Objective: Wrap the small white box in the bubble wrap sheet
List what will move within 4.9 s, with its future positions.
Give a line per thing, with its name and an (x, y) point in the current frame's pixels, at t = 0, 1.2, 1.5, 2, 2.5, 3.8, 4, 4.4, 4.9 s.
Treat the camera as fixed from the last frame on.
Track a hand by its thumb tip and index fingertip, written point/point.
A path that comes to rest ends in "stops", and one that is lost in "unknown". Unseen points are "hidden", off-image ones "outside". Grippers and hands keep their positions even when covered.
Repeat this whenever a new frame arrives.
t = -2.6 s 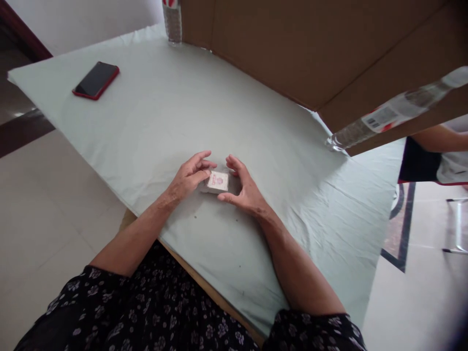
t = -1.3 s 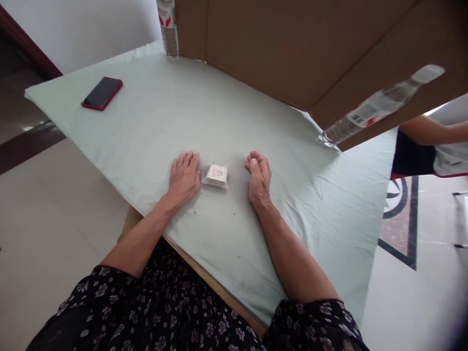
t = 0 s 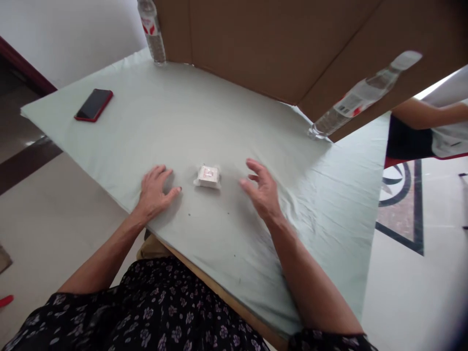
small white box with red logo: (209, 175) (210, 175) (209, 176) (209, 174) (210, 175) (207, 188) (208, 183) (209, 176) (210, 174)
bubble wrap sheet: (208, 177) (210, 176) (209, 177) (209, 175) (210, 169) (210, 173) (216, 167) (214, 160) (215, 162)
left hand: (179, 187)/(175, 170) (201, 184)/(207, 157) (201, 185)/(207, 158) (202, 184)/(208, 158) (202, 185)/(204, 151) (198, 173)/(208, 159) (200, 171)/(205, 156) (204, 173)/(200, 165) (182, 160)/(181, 158)
right hand: (240, 180)/(245, 163) (216, 179)/(216, 166) (213, 178)/(212, 174) (213, 164)/(210, 166) (218, 143)/(216, 149) (212, 166)/(219, 163) (231, 157)/(230, 163) (228, 154)/(228, 160) (241, 156)/(243, 153)

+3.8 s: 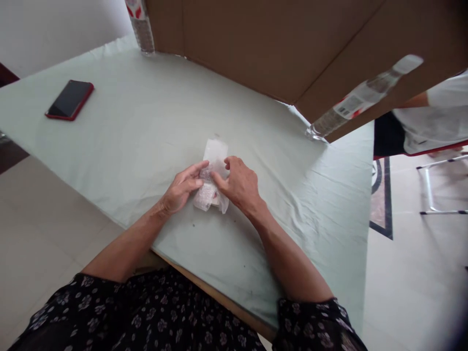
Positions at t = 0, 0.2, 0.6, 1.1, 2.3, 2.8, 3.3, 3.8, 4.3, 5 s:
small white box with red logo: (211, 196) (212, 190) (213, 183) (215, 182) (215, 182) (215, 182) (270, 179) (273, 182) stops
bubble wrap sheet: (213, 178) (219, 172) (217, 165) (216, 166) (214, 182) (216, 183) (210, 181) stops
left hand: (202, 181)/(210, 163) (204, 179)/(206, 160) (207, 180)/(202, 170) (181, 166)/(179, 163) (192, 200)/(194, 192) (206, 200)/(212, 167) (207, 206)/(205, 169) (208, 207)/(205, 171) (201, 201)/(198, 171) (200, 196)/(203, 176)
right hand: (215, 171)/(221, 168) (235, 162)/(234, 168) (233, 159)/(232, 165) (244, 159)/(246, 156) (227, 212)/(222, 209) (220, 193)/(218, 171) (265, 183)/(272, 168) (223, 189)/(221, 172) (212, 190)/(217, 172) (219, 186)/(218, 171)

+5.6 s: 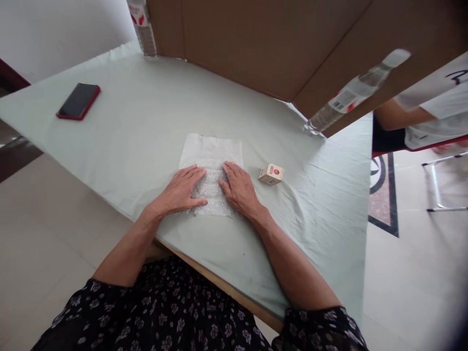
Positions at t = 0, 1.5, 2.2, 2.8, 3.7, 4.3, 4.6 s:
small white box with red logo: (271, 174) (213, 180) stops
bubble wrap sheet: (210, 175) (210, 175) (210, 175) (210, 175) (210, 175) (211, 169) (211, 165)
left hand: (205, 199)/(208, 172) (205, 202)/(206, 167) (205, 202)/(207, 167) (205, 202)/(208, 167) (202, 193)/(203, 167) (204, 206)/(208, 190) (207, 186)/(206, 188)
right hand: (221, 181)/(220, 167) (215, 189)/(209, 172) (214, 190)/(208, 171) (213, 190)/(208, 172) (225, 206)/(220, 187) (222, 198)/(219, 200) (222, 188)/(221, 191)

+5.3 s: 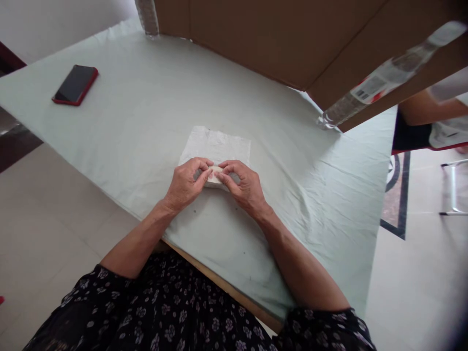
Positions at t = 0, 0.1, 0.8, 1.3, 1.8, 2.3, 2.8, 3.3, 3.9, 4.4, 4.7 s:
bubble wrap sheet: (216, 159) (216, 159) (216, 163) (216, 160) (215, 160) (216, 160) (214, 159) (221, 159) (222, 158) stops
left hand: (209, 170)/(208, 174) (209, 169)/(208, 174) (209, 169)/(209, 173) (210, 168)/(210, 172) (188, 172)/(191, 158) (188, 169)/(188, 161) (187, 173)/(179, 164) (199, 168)/(192, 172) (204, 167)/(197, 170) unknown
right hand: (217, 173)/(221, 178) (217, 173)/(221, 177) (230, 166)/(233, 171) (212, 182)/(206, 180) (210, 182)/(203, 176) (211, 181)/(203, 176) (210, 181)/(204, 177) (210, 180)/(205, 178) (208, 185)/(205, 177) (222, 187)/(214, 188) (225, 184)/(217, 185)

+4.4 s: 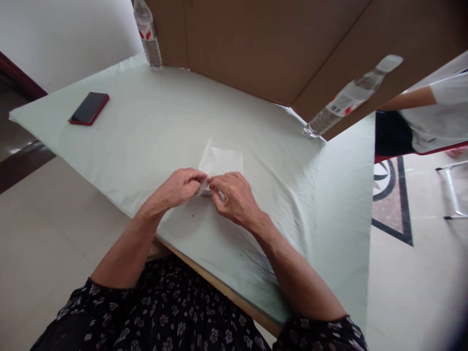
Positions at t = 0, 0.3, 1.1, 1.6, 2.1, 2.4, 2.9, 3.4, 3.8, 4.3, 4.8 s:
bubble wrap sheet: (220, 167) (219, 167) (220, 173) (217, 171) (215, 170) (212, 169) (210, 170) (212, 169) (211, 167) (214, 171) (214, 172)
right hand: (217, 192)/(210, 194) (220, 189)/(212, 191) (227, 180)/(240, 165) (226, 182)/(235, 157) (218, 176)/(229, 156) (216, 178)/(221, 161) (216, 191)/(210, 165) (221, 183)/(217, 161) (220, 184)/(213, 163) (224, 167)/(226, 157) (214, 159)/(219, 157)

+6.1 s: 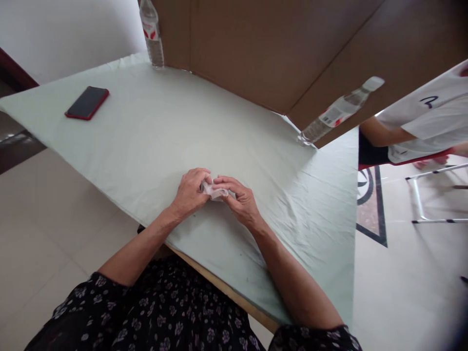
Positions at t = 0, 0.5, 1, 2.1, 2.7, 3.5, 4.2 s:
left hand: (213, 189)/(210, 184) (209, 197)/(212, 183) (211, 179)/(202, 188) (210, 191)/(209, 166) (210, 188)/(209, 166) (210, 186)/(209, 169) (209, 179)/(214, 179)
right hand: (218, 190)/(211, 190) (215, 202)/(210, 190) (209, 194)/(216, 166) (207, 194)/(209, 170) (212, 191)/(217, 166) (220, 169)/(219, 164) (215, 180)/(211, 173)

